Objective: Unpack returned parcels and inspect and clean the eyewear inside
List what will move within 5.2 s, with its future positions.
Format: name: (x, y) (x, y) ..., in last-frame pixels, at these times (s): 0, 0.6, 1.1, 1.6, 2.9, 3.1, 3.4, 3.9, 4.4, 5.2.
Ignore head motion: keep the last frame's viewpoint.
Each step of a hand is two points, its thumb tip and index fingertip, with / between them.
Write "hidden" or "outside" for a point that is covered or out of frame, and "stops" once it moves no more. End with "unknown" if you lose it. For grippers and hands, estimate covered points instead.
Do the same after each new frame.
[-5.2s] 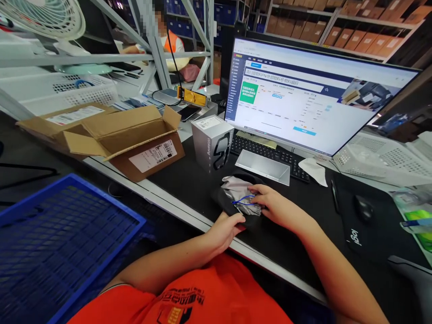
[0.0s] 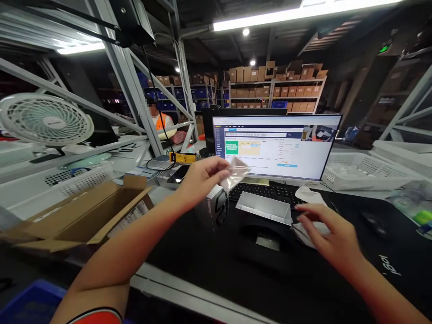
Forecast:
clear plastic wrapper: (234, 173) (303, 249) (316, 305) outside outside outside outside hidden hidden hidden
light gray cleaning cloth: (234, 173) (303, 249) (316, 305) outside outside outside hidden outside outside (334, 295)
left hand: (230, 172)/(229, 170) (298, 241)/(296, 235) (334, 291)/(323, 284) outside outside outside outside outside outside (326, 261)/(324, 264)
right hand: (304, 219)/(298, 208) (321, 256)/(312, 258) (334, 308)/(326, 291) outside outside outside unknown

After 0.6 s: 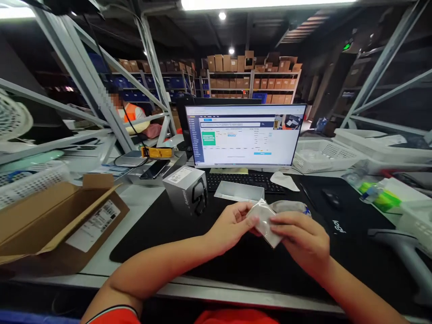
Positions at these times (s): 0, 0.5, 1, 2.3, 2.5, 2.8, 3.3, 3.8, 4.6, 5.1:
black glasses case: (241, 220) (241, 220) (241, 220) (241, 220) (241, 220) (241, 220) (241, 220) (241, 220) (241, 220) (253, 231)
clear plastic wrapper: (265, 222) (275, 266) (307, 293) (370, 318) (387, 310) outside hidden hidden hidden hidden
light gray cleaning cloth: (265, 222) (275, 266) (307, 293) (371, 319) (392, 311) outside outside (361, 260) (292, 256) (319, 237)
left hand: (259, 216)/(262, 213) (288, 251)/(283, 249) (334, 308)/(321, 307) outside outside/(379, 322) outside outside (369, 265)/(352, 263) (286, 230)/(285, 233) (248, 213)/(250, 214)
right hand: (280, 226)/(272, 228) (290, 265)/(284, 252) (327, 302)/(322, 299) (394, 322)/(381, 315) (429, 315)/(418, 314) outside outside (372, 262)/(361, 257) (291, 237)/(285, 234) (312, 203)/(312, 208)

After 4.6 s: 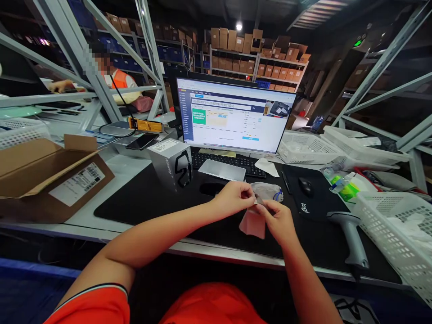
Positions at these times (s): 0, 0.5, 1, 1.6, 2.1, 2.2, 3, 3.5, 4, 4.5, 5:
black glasses case: (211, 190) (227, 203) (225, 210) (219, 204) stops
gray drawstring pouch: (268, 191) (268, 191) (268, 191) (272, 188) (259, 176) (255, 175) (206, 178) (183, 180) (175, 172) stops
light gray cleaning cloth: (254, 220) (280, 210) (310, 199) (302, 209) (286, 215) (274, 205) (255, 195) (258, 186) (239, 193) (234, 202) (240, 206)
white protective sleeve: hidden hidden hidden hidden (279, 175) (276, 172) (224, 162) (218, 154) (210, 162) (205, 160) (206, 173)
left hand: (253, 200)/(251, 202) (225, 186)/(227, 188) (231, 193)/(230, 193) (265, 196)/(266, 187) (243, 181)/(250, 173) (240, 181)/(244, 174) (200, 194)/(202, 182) (190, 202)/(190, 177) (207, 184)/(207, 172) (207, 185)/(203, 175) (210, 190)/(205, 178)
right hand: (256, 206)/(253, 205) (281, 182)/(280, 187) (327, 186)/(329, 188) (308, 187)/(312, 185) (276, 189)/(275, 184) (266, 188)/(268, 183) (241, 168)/(234, 170) (246, 165)/(242, 165) (237, 168)/(234, 172) (234, 178)/(226, 175) (237, 186)/(231, 186)

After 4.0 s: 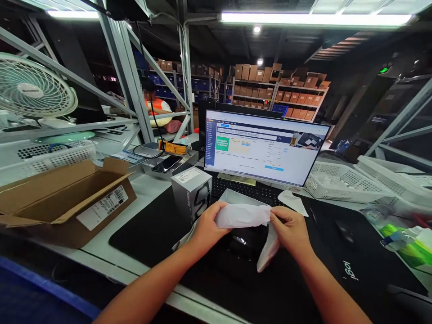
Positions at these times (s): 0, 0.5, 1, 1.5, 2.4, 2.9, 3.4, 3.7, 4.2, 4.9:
light gray cleaning cloth: (269, 247) (269, 271) (272, 267) (276, 254) (315, 232) (306, 234) (299, 236) (283, 244) (294, 243) (318, 226)
white protective sleeve: (243, 215) (240, 223) (245, 228) (263, 217) (257, 248) (260, 253) (263, 272) stops
clear-lens glasses: hidden hidden hidden hidden (292, 191) (282, 196) (278, 192) (265, 194) (267, 191) (316, 162)
white protective lens strip: hidden hidden hidden hidden (298, 195) (284, 202) (280, 200) (264, 203) (235, 224) (248, 242)
left hand: (229, 224)/(230, 209) (230, 226)/(226, 214) (232, 234)/(227, 218) (225, 227)/(231, 204) (224, 239)/(229, 251) (230, 271)/(231, 246) (247, 241)/(247, 229) (251, 199)/(255, 199) (238, 198)/(241, 210) (251, 264)/(250, 267)
right hand: (267, 211)/(262, 215) (266, 230)/(256, 225) (267, 236)/(259, 233) (273, 219)/(271, 214) (318, 189)/(313, 192) (304, 193)/(301, 195) (300, 194)/(298, 195) (284, 201)/(281, 202) (288, 200)/(285, 203) (333, 188)/(330, 191)

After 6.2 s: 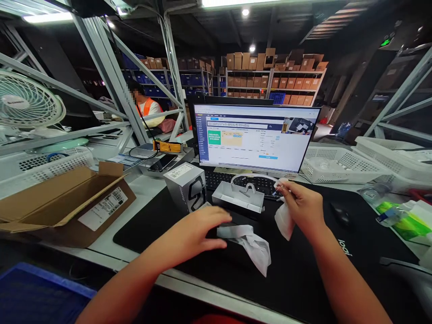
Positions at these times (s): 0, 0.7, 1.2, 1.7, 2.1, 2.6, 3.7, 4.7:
light gray cleaning cloth: (284, 216) (292, 212) (282, 199) (268, 194) (262, 195) (264, 200) (266, 194) (267, 194)
clear-lens glasses: (255, 186) (252, 186) (255, 190) (253, 191) (252, 189) (269, 197) (269, 191) (254, 195)
left hand: (225, 241)/(235, 219) (235, 193)/(244, 179) (244, 195)/(247, 175) (251, 200)/(252, 182) (252, 201)/(252, 180) (256, 208)/(262, 188) (255, 205)/(263, 190) (247, 199)/(258, 182)
right hand: (280, 188)/(275, 186) (291, 179)/(299, 189) (301, 169)/(290, 182) (281, 196)/(285, 193) (252, 202)/(268, 196) (275, 191)/(285, 214) (278, 185)/(296, 201) (283, 182)/(293, 197)

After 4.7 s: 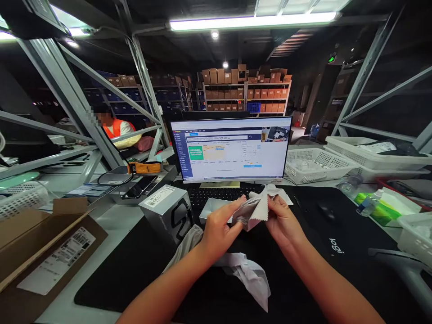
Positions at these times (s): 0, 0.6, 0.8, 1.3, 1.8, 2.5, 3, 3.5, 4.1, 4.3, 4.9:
light gray cleaning cloth: (255, 209) (258, 206) (253, 211) (255, 218) (256, 223) (256, 226) (256, 209) (256, 210) (255, 211) (258, 208) (259, 208)
clear-lens glasses: (243, 212) (236, 208) (236, 209) (246, 205) (250, 208) (248, 210) (249, 206) (251, 208) (247, 205) (246, 212) (243, 220)
left hand: (236, 217)/(244, 198) (233, 215)/(234, 196) (233, 215)/(235, 196) (242, 222)/(243, 201) (248, 228)/(243, 201) (245, 227)/(246, 202) (240, 224)/(247, 200) (242, 222)/(250, 202) (239, 225)/(245, 199) (241, 222)/(249, 199) (237, 221)/(250, 200)
right hand: (269, 195)/(281, 208) (269, 203)/(273, 189) (263, 208)/(265, 202) (237, 230)/(256, 233) (247, 230)/(247, 235) (242, 224)/(249, 214) (257, 202)/(260, 202) unknown

